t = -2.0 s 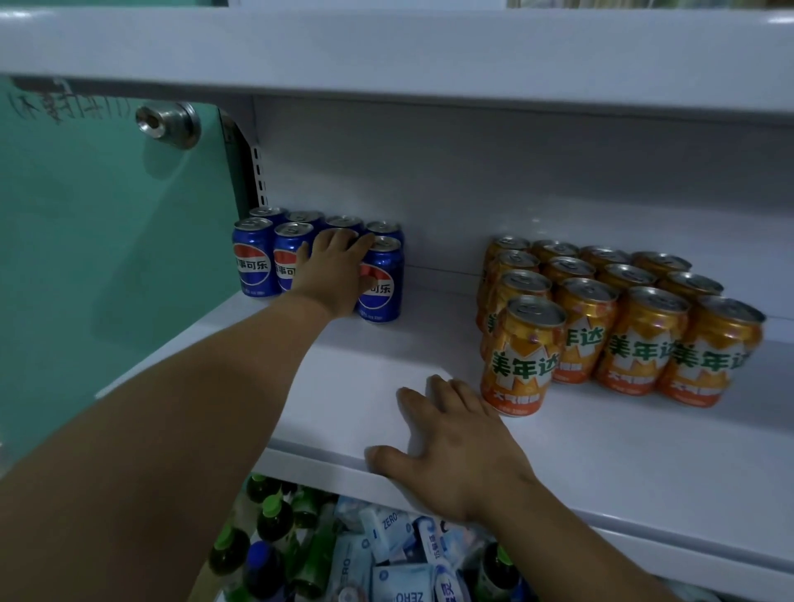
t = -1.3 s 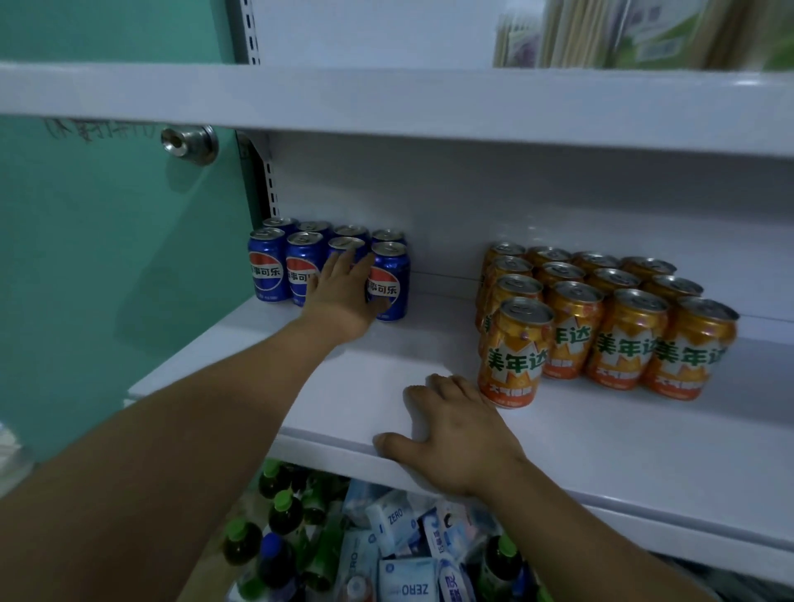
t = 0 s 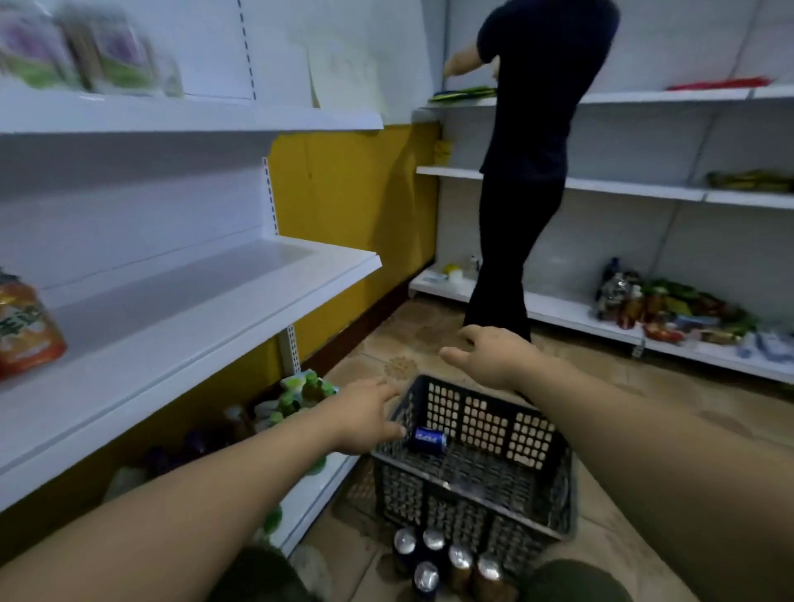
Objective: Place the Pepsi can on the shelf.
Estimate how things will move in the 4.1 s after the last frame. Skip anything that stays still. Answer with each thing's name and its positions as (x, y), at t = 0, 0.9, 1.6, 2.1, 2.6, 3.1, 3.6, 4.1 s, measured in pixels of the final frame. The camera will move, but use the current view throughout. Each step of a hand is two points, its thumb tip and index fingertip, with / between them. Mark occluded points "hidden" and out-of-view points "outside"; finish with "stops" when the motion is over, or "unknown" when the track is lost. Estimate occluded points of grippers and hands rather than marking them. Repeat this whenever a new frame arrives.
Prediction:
blue Pepsi can: (429, 441) (429, 441) (427, 439) (432, 411) (366, 338) (66, 374) outside hidden
left hand: (411, 424)/(404, 380) (436, 444)/(431, 434) (424, 463)/(413, 455) (430, 399)/(425, 404) (371, 337)/(361, 305) (84, 364)/(57, 298) outside unknown
right hand: (435, 346)/(460, 326) (455, 398)/(467, 400) (429, 455)/(440, 442) (430, 434)/(444, 411) (353, 383)/(368, 336) (76, 439)/(96, 354) outside outside

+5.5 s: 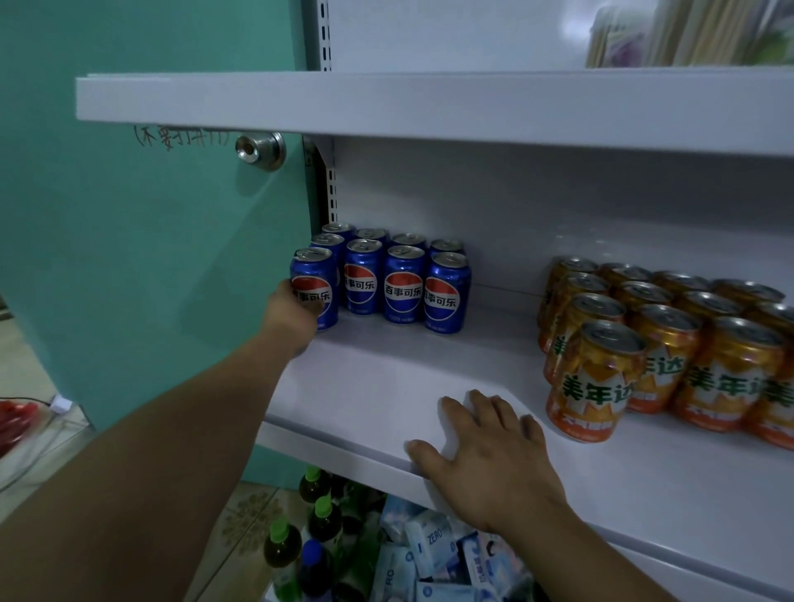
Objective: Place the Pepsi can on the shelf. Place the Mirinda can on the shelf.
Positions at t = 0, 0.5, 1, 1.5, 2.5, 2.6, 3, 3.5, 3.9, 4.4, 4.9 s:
left hand: (317, 304)/(307, 288) (320, 309)/(294, 287) (318, 305)/(299, 295) (437, 387)/(412, 332) unknown
right hand: (414, 437)/(440, 391) (416, 437)/(443, 391) (416, 437)/(442, 392) (502, 455)/(520, 404) unknown

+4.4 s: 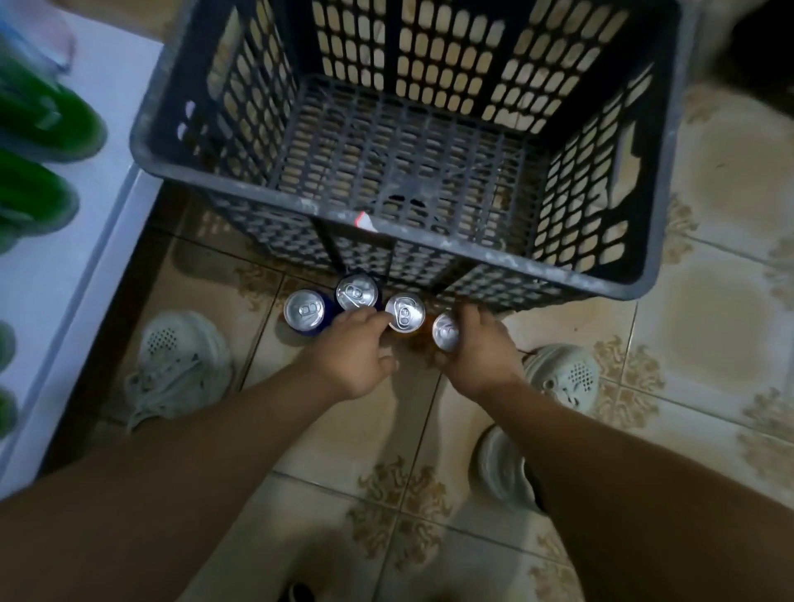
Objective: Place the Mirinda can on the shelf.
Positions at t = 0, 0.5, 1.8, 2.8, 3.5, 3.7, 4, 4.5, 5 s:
orange Mirinda can: (447, 335) (324, 193) hidden hidden hidden hidden hidden hidden hidden
blue Pepsi can: (349, 356) (349, 356) (349, 356) (349, 356) (349, 356) (349, 356) (349, 356) (351, 352) (293, 373)
left hand: (396, 357)/(391, 309) (329, 545)/(313, 123) unknown

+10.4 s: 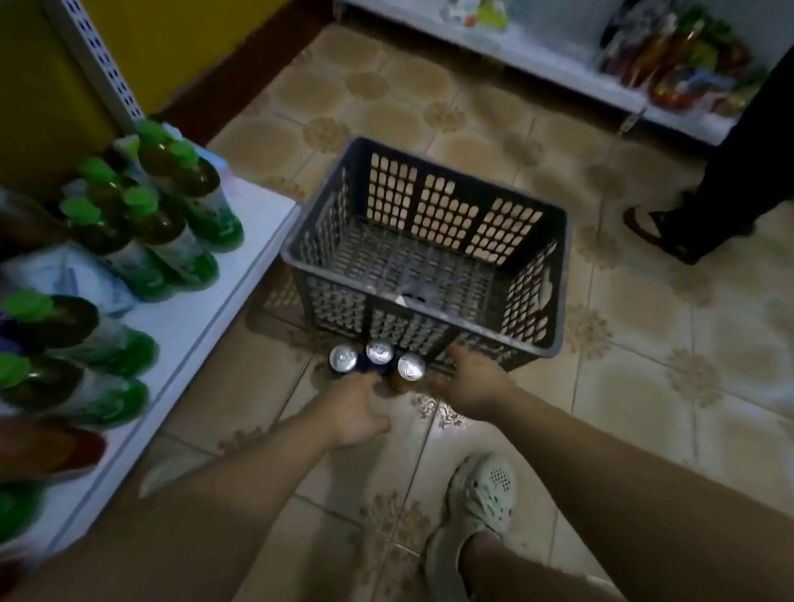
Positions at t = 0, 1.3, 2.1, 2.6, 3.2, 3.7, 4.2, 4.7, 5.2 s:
orange Mirinda can: (408, 372) (239, 161) hidden hidden hidden hidden hidden hidden hidden
left hand: (395, 423)/(384, 380) (290, 337)/(240, 185) unknown
right hand: (422, 377)/(442, 359) outside unknown

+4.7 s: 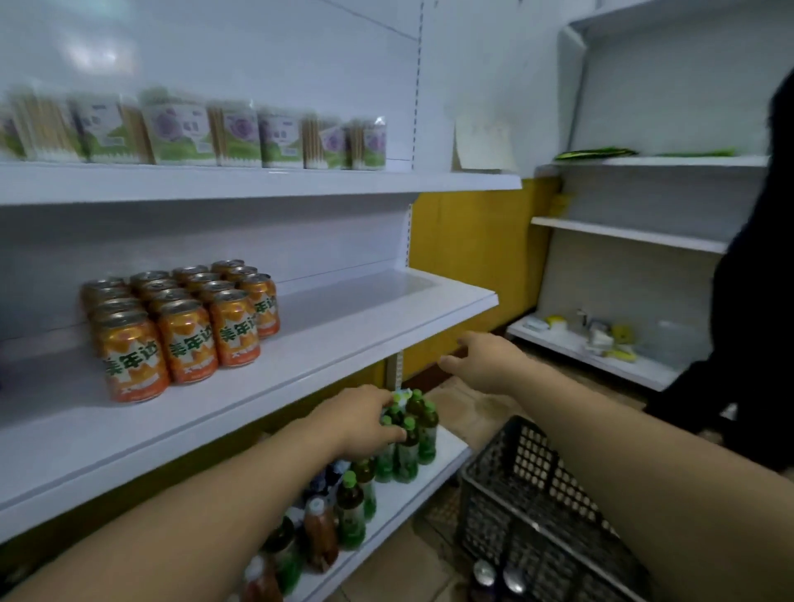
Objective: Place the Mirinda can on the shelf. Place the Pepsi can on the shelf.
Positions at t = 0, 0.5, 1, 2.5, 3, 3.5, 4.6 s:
blue Pepsi can: (512, 586) (512, 586) (512, 586) (428, 384) (157, 402) outside outside
left hand: (411, 429)/(395, 401) (544, 541)/(529, 512) (500, 583)/(494, 559) (427, 417)/(417, 377) (183, 448)/(159, 400) outside outside
right hand: (435, 353)/(456, 332) (584, 482)/(612, 469) (540, 579)/(556, 578) (424, 355)/(434, 346) (137, 367)/(158, 346) outside outside

